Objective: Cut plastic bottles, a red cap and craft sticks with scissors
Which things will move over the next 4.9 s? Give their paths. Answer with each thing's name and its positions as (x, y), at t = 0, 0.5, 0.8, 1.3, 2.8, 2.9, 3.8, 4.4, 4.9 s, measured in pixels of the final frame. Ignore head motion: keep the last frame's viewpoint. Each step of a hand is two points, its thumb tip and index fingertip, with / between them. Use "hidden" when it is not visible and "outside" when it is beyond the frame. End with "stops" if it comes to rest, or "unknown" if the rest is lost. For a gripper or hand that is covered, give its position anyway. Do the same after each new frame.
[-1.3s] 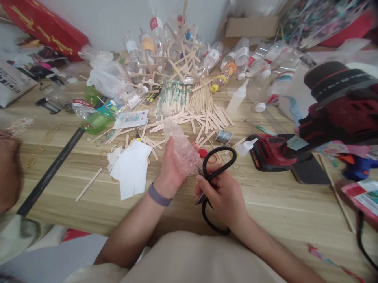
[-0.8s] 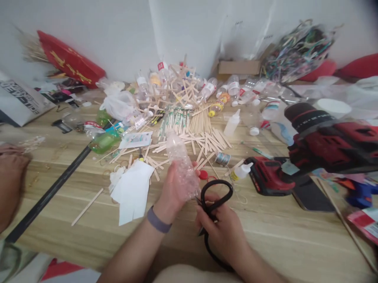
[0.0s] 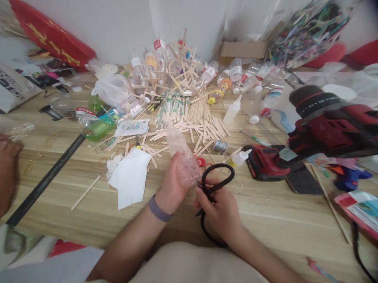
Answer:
clear plastic bottle: (182, 156) (184, 158) (184, 158) (180, 156) (173, 158) (173, 158) (171, 154) (170, 152) (164, 148)
black scissors: (210, 198) (211, 199) (211, 199) (214, 194) (213, 203) (210, 185) (198, 188) (215, 205) (222, 210)
left hand: (178, 152)/(193, 156) (179, 152)/(195, 158) (180, 150)/(193, 157) (184, 151)/(191, 158) (183, 154)/(186, 161) (182, 154)/(185, 160) unknown
right hand: (196, 187)/(198, 185) (197, 187)/(197, 193) (198, 187)/(200, 194) (202, 185)/(202, 189) (198, 178)/(198, 188) (197, 179)/(200, 185) (202, 179)/(199, 184) (195, 174)/(203, 198) (202, 175)/(199, 183)

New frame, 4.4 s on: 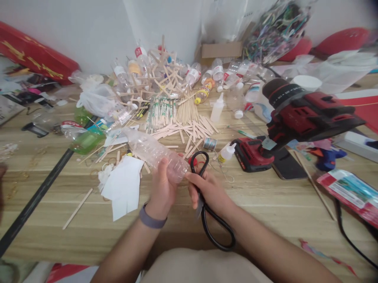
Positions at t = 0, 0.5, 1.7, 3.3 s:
clear plastic bottle: (158, 155) (151, 151) (166, 162) hidden
black scissors: (205, 201) (212, 205) (208, 192) (207, 196)
left hand: (166, 154)/(173, 155) (168, 159)/(172, 151) (153, 155)/(171, 152) unknown
right hand: (183, 173)/(194, 196) (190, 173)/(189, 182) (194, 170)/(200, 181) (190, 176)/(196, 188)

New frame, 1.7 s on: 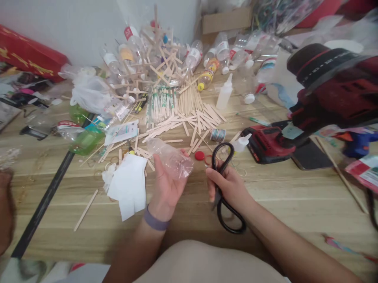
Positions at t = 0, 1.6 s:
right hand: (203, 168)/(211, 178) (198, 174)/(206, 186)

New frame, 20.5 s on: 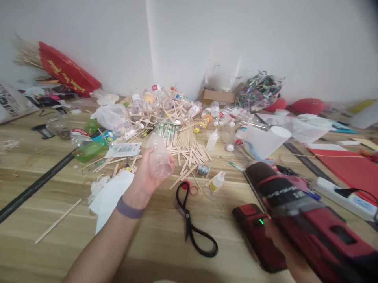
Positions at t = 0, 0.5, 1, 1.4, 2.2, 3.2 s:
clear plastic bottle: (159, 159) (159, 173) (158, 172) (161, 175) (158, 179) (159, 179)
black scissors: (189, 220) (189, 220) (189, 220) (189, 220) (192, 191) (193, 186)
left hand: (154, 148)/(165, 150) (151, 166)/(168, 169) (151, 169)/(166, 168) (149, 166)/(166, 169) (151, 172)/(165, 171) (162, 174)/(167, 170)

